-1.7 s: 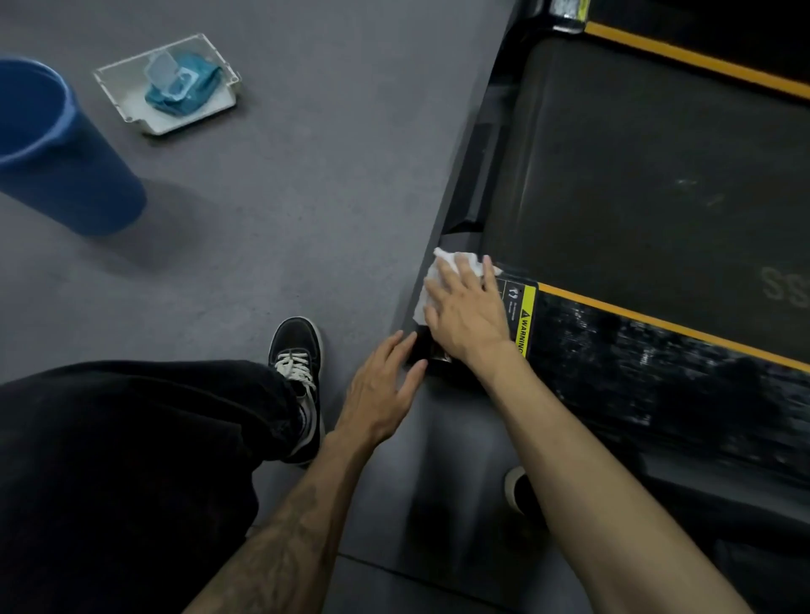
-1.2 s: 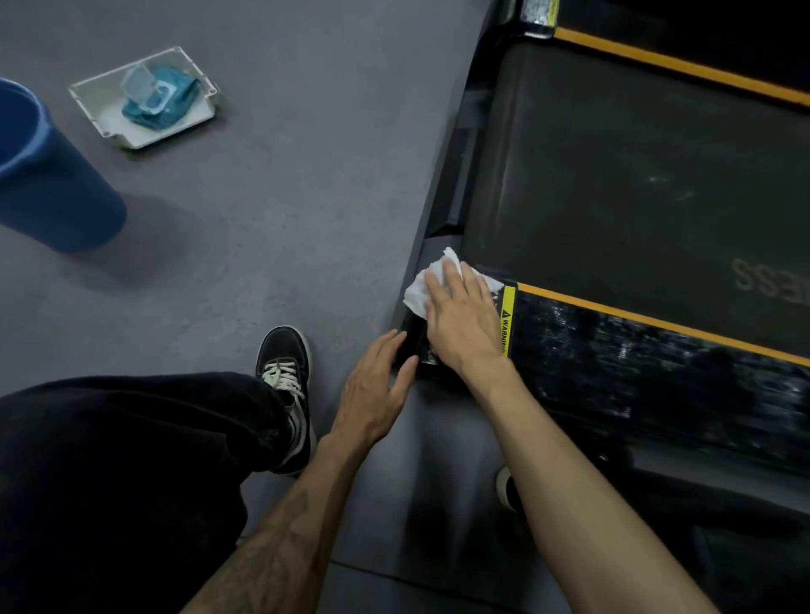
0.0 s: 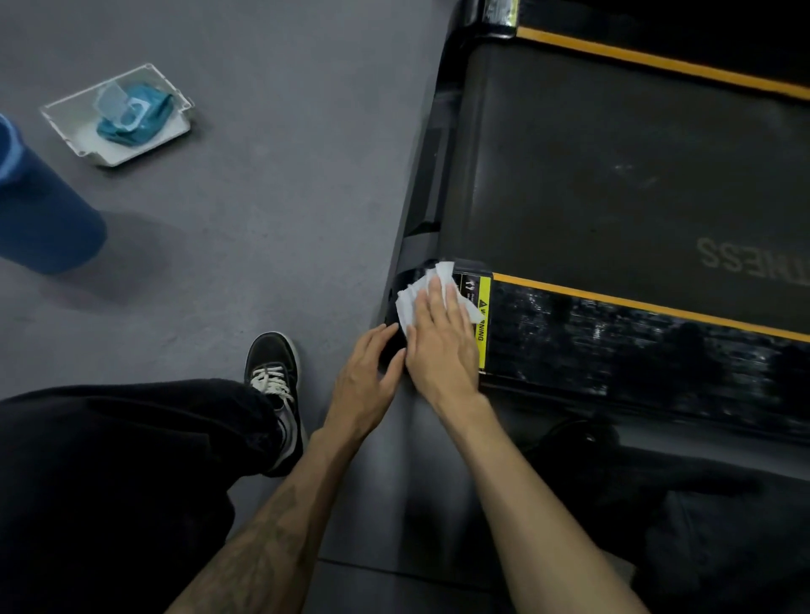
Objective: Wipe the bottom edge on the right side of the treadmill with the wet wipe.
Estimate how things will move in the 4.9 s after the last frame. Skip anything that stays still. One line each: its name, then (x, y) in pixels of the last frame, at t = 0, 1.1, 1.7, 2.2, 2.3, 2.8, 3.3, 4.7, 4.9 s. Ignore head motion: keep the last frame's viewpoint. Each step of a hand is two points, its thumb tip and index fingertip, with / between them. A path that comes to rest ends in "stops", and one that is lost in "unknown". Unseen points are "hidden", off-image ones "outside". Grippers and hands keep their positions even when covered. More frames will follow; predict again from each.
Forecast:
white wet wipe: (434, 297) (457, 327) (463, 313) (472, 303) (467, 290) (480, 281) (475, 281) (507, 295) (502, 294)
left hand: (402, 352)/(397, 327) (403, 350)/(396, 323) (407, 348)/(400, 321) (426, 331)/(413, 300) (427, 330)/(413, 299) (425, 331)/(413, 298) (425, 330)/(413, 297) (442, 307)/(443, 284) (445, 304)/(447, 279)
right hand: (416, 325)/(427, 286) (440, 353)/(448, 318) (450, 334)/(459, 298) (455, 321)/(472, 291) (450, 311)/(461, 275) (469, 297)/(482, 262) (458, 297)/(474, 262) (499, 311)/(515, 281) (484, 315)/(492, 279)

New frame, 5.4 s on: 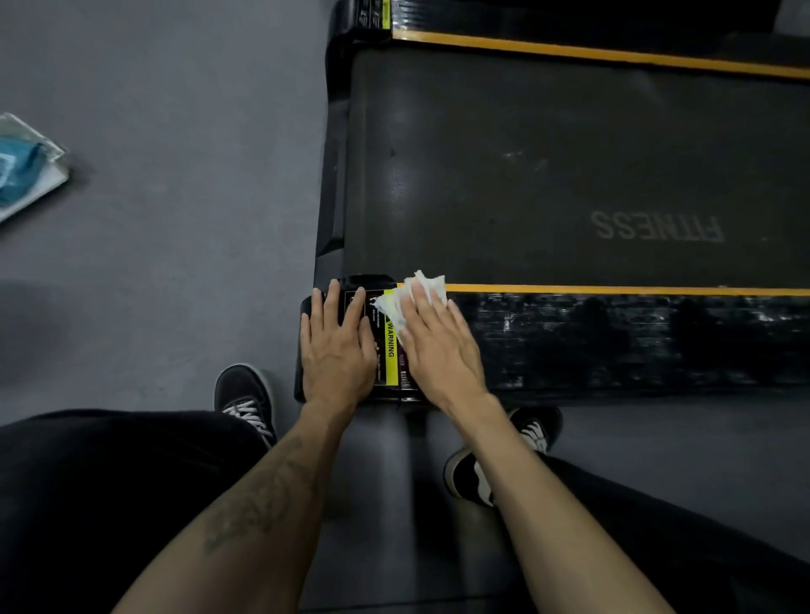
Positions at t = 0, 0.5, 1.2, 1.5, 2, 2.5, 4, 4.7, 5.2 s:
white wet wipe: (411, 300) (417, 302) (418, 311) (414, 314) (428, 323) (415, 332) (416, 346) (429, 355) (416, 361)
left hand: (361, 322)/(355, 291) (360, 323)/(355, 292) (369, 325)/(364, 293) (372, 326)/(365, 293) (371, 326)/(364, 293) (369, 326)/(364, 292) (369, 327)/(363, 292) (373, 329)/(372, 296) (374, 328)/(373, 295)
right hand: (407, 327)/(409, 291) (412, 324)/(423, 289) (415, 337)/(422, 298) (406, 342)/(409, 305) (419, 345)/(432, 313) (400, 364)/(409, 325) (394, 378)/(408, 336) (414, 381)/(432, 342) (387, 405)/(404, 354)

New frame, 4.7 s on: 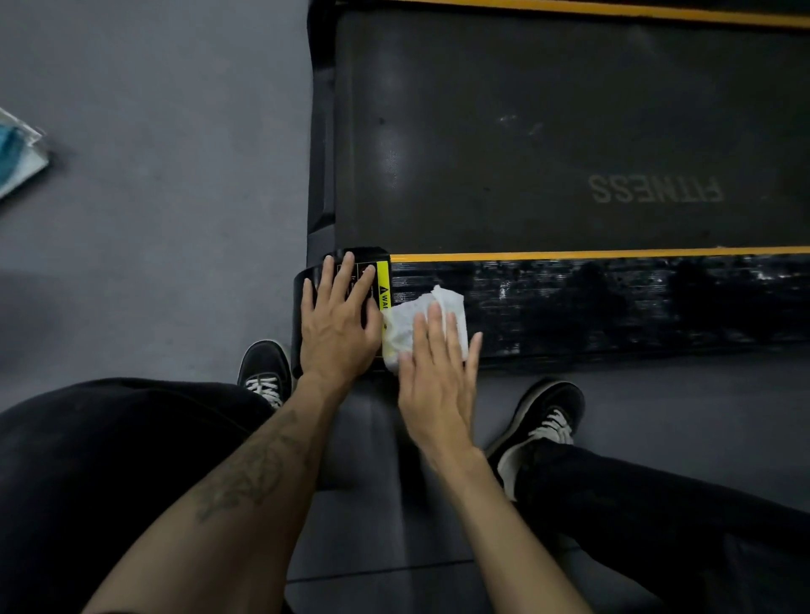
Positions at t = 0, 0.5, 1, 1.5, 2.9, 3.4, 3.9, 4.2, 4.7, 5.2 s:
white wet wipe: (424, 325) (412, 332) (417, 343) (426, 344) (448, 337) (471, 338) (513, 334) (480, 334) (508, 326) (506, 321)
left hand: (367, 301)/(365, 268) (368, 300)/(365, 267) (368, 300)/(364, 267) (367, 300)/(364, 268) (392, 295)/(377, 283) (422, 306)/(413, 269) stops
right hand: (410, 351)/(427, 312) (384, 376)/(399, 325) (406, 383)/(409, 336) (413, 388)/(426, 336) (417, 393)/(434, 339) (455, 387)/(462, 335) (489, 373)/(496, 330) (460, 384)/(467, 334) (489, 362)/(494, 321) (476, 351)/(491, 315)

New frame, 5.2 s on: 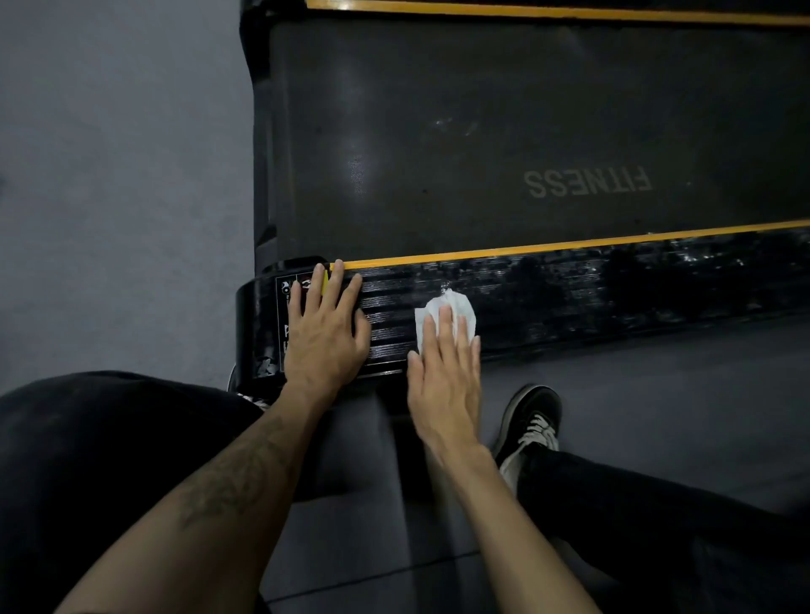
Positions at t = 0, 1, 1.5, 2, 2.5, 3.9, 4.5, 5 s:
white wet wipe: (445, 320) (411, 313) (445, 305) (448, 302) (415, 296) (427, 285) (444, 279) (401, 269)
right hand: (418, 352)/(432, 315) (403, 354)/(400, 312) (429, 338)/(432, 299) (420, 328)/(434, 294) (392, 332)/(398, 297) (419, 323)/(416, 283) (416, 309)/(423, 272) (387, 307)/(384, 266)

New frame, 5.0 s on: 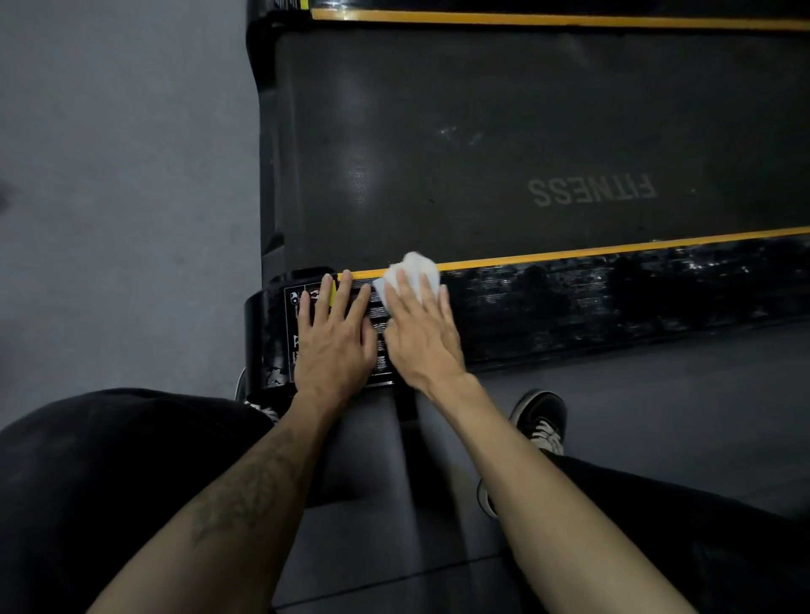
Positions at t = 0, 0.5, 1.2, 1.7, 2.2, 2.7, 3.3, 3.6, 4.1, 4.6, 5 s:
white wet wipe: (408, 280) (401, 274) (451, 270) (440, 273) (455, 275) (474, 282) (441, 294) (450, 291) (444, 298) (477, 295) (482, 301)
left hand: (364, 321)/(361, 286) (366, 321)/(363, 286) (395, 317)/(375, 291) (396, 314)/(385, 282) (396, 314)/(385, 282) (399, 315)/(387, 281) (399, 316)/(390, 283) (399, 316)/(391, 283) (400, 316)/(391, 283) (403, 317)/(395, 284) (406, 318)/(397, 285)
right hand: (394, 317)/(391, 277) (392, 316)/(380, 276) (428, 298)/(434, 259) (428, 307)/(423, 270) (449, 308)/(443, 273) (457, 312)/(460, 276) (435, 336)/(427, 299) (431, 331)/(433, 296) (438, 345)/(432, 308) (462, 335)/(464, 302) (471, 342)/(469, 305)

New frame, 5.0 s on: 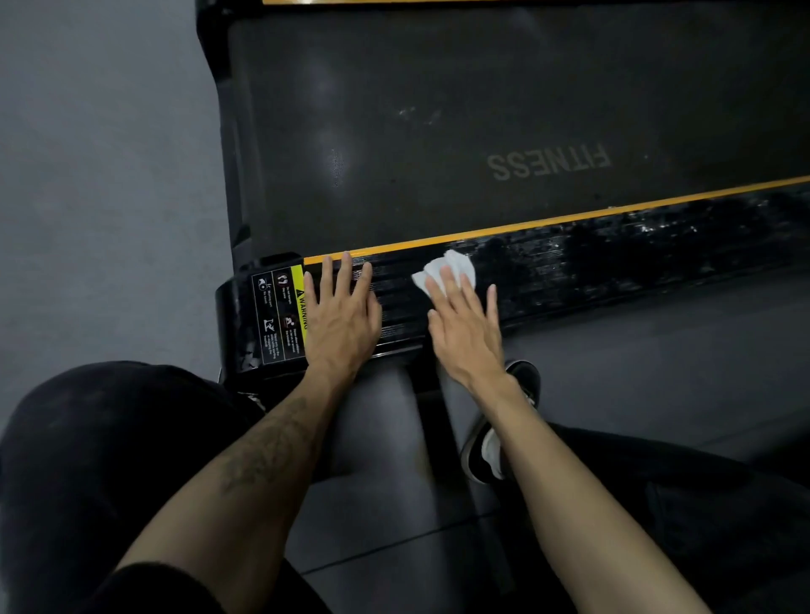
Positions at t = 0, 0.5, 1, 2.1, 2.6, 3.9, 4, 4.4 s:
white wet wipe: (444, 275) (450, 281) (430, 295) (456, 305) (452, 306) (469, 304) (479, 301) (485, 303)
left hand: (372, 295)/(362, 265) (375, 296)/(370, 266) (381, 294)/(372, 269) (406, 296)/(380, 272) (410, 296)/(394, 268) (422, 287)/(406, 255) stops
right hand: (435, 313)/(433, 279) (423, 318)/(433, 281) (418, 346)/(416, 306) (434, 360)/(440, 311) (439, 363)/(438, 316) (451, 354)/(455, 308) (463, 347)/(467, 305) (464, 348)/(474, 306)

